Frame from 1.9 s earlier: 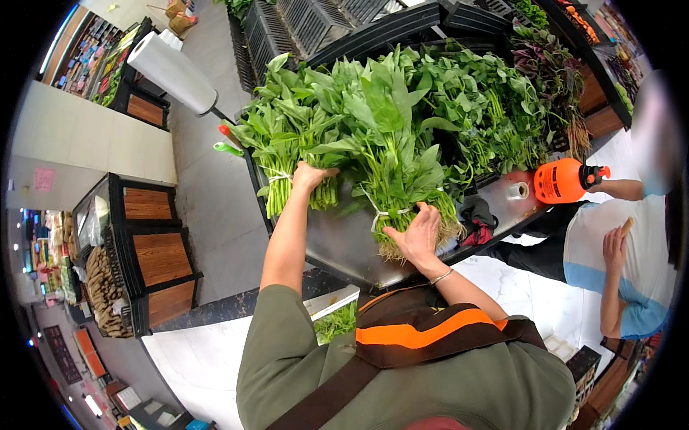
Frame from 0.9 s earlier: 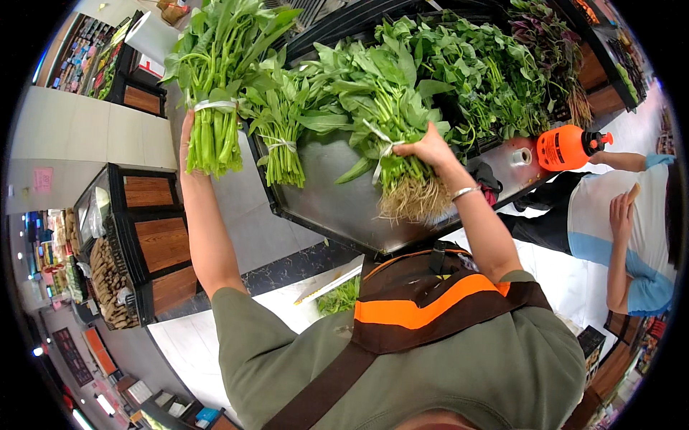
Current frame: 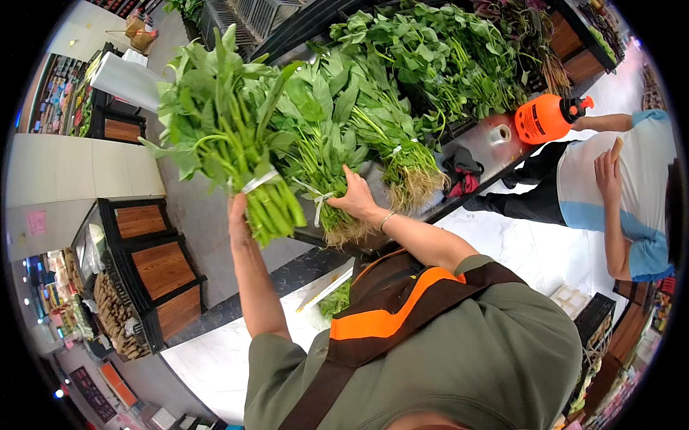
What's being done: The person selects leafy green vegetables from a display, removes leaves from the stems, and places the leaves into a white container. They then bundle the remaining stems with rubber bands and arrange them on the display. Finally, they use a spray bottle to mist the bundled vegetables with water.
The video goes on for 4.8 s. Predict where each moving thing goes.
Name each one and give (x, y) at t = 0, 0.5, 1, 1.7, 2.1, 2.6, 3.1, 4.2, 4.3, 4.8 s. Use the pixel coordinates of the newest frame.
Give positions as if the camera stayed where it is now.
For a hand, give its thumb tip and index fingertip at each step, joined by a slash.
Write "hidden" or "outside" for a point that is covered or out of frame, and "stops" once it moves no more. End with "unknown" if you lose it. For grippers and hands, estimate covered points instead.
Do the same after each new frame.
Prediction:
water spinach bunch with trimmed stems: (235, 140) (359, 104) (379, 118) (382, 120) (388, 116) (387, 109) (384, 121) stops
water spinach bunch with trimmed stems: (223, 127) (223, 127) (223, 127) (245, 132) (218, 125) (287, 109) (334, 140) stops
leafy green bunch with roots: (321, 156) (320, 178) stops
left hand: (237, 192)/(248, 178) (395, 143)/(383, 129) (388, 158)/(378, 149) (274, 161)/(238, 150) (226, 142)/(226, 145) (316, 153)/(297, 141) (318, 166)/(295, 174) (269, 239)/(268, 236) (278, 275)/(276, 273) (331, 316)/(333, 322)
right hand: (328, 202)/(347, 163) (412, 210)/(411, 204) (395, 163)/(428, 132) (392, 164)/(422, 130) (397, 157)/(415, 129) (395, 146)/(405, 123) (396, 161)/(422, 127) (448, 209)/(451, 200) (447, 210)/(450, 202) (448, 195)/(446, 188)

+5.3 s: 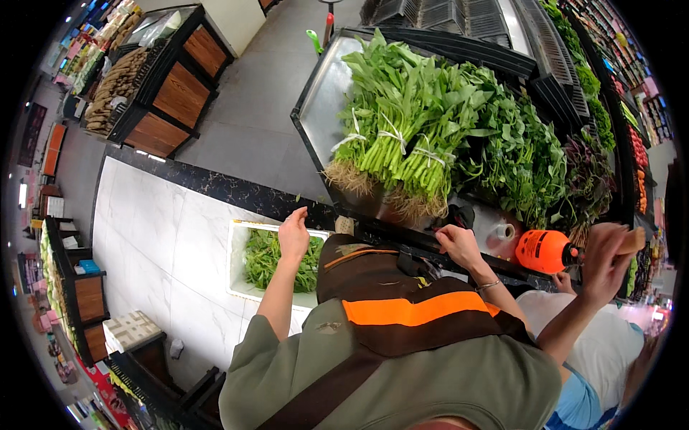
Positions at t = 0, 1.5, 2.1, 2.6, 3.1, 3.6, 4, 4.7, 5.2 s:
water spinach bunch with trimmed stems: (445, 131) (445, 131) (445, 131) (445, 131) (445, 131) (446, 125) (441, 128) (430, 124) (428, 128)
left hand: (303, 217)/(303, 209) (265, 219)/(266, 219) (282, 208)/(275, 215) (299, 175)/(296, 169) (367, 161)/(362, 142) (449, 165)/(453, 125) (427, 151)/(428, 111) (420, 158)/(427, 118) (461, 216)/(458, 215)
right hand: (439, 236)/(440, 234) (433, 244)/(436, 242) (433, 235)/(436, 232) (449, 240)/(451, 238) (469, 223)/(469, 220) (490, 209)/(487, 205) (496, 162)/(503, 155) (518, 182)/(522, 179) (497, 232)/(491, 234)

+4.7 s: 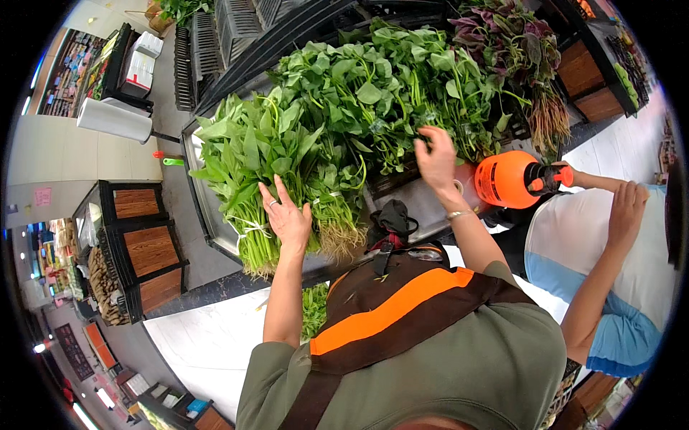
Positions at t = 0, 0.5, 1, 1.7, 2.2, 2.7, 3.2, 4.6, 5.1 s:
water spinach bunch with trimmed stems: (243, 191) (243, 191) (243, 191) (243, 191) (243, 191) (243, 191) (243, 191) (249, 189) (212, 214)
orange pump spray bottle: (511, 178) (511, 178) (511, 178) (484, 199) (386, 247) (362, 243) (366, 259) (270, 139) (247, 158)
left hand: (306, 205)/(275, 177) (375, 235)/(375, 232) (401, 237)/(408, 226) (334, 259)/(334, 249) (301, 257)/(302, 248) (264, 235)/(273, 223) (264, 175)/(266, 162) (278, 217)/(244, 212) (211, 258)/(221, 238)
right hand: (419, 141)/(423, 132) (437, 205)/(434, 207) (554, 191)/(574, 161) (523, 185)/(510, 197) (380, 214)/(410, 244) (355, 216)/(386, 253) (355, 242)/(388, 273) (184, 115)/(209, 110) (160, 130)/(188, 133)

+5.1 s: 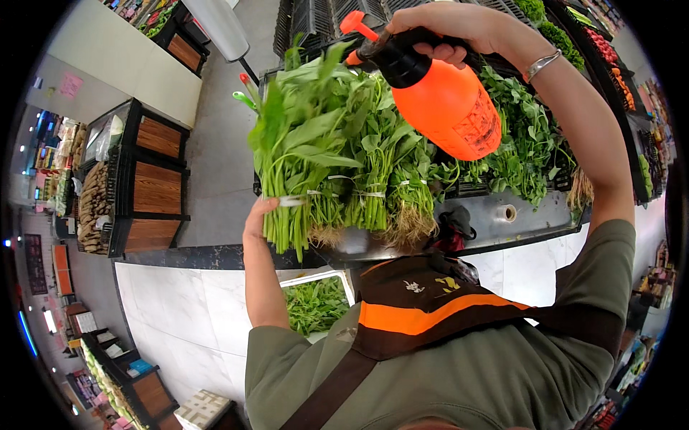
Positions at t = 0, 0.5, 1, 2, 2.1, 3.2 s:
water spinach bunch with trimmed stems: (293, 156) (274, 179) (282, 141) (290, 139) (285, 141) (283, 148)
orange pump spray bottle: (439, 101) (446, 104) (442, 157) (487, 143) (485, 142) (487, 168)
left hand: (277, 200)/(290, 186) (263, 238)/(286, 215) (280, 188)/(293, 178) (289, 172)/(282, 164) (286, 171)/(279, 163) (384, 196)/(347, 173)
right hand: (391, 27)/(426, 48) (387, 27)/(416, 48) (398, 75)/(447, 100) (453, 70)/(479, 90) (452, 72)/(479, 92) (466, 91)/(485, 114)

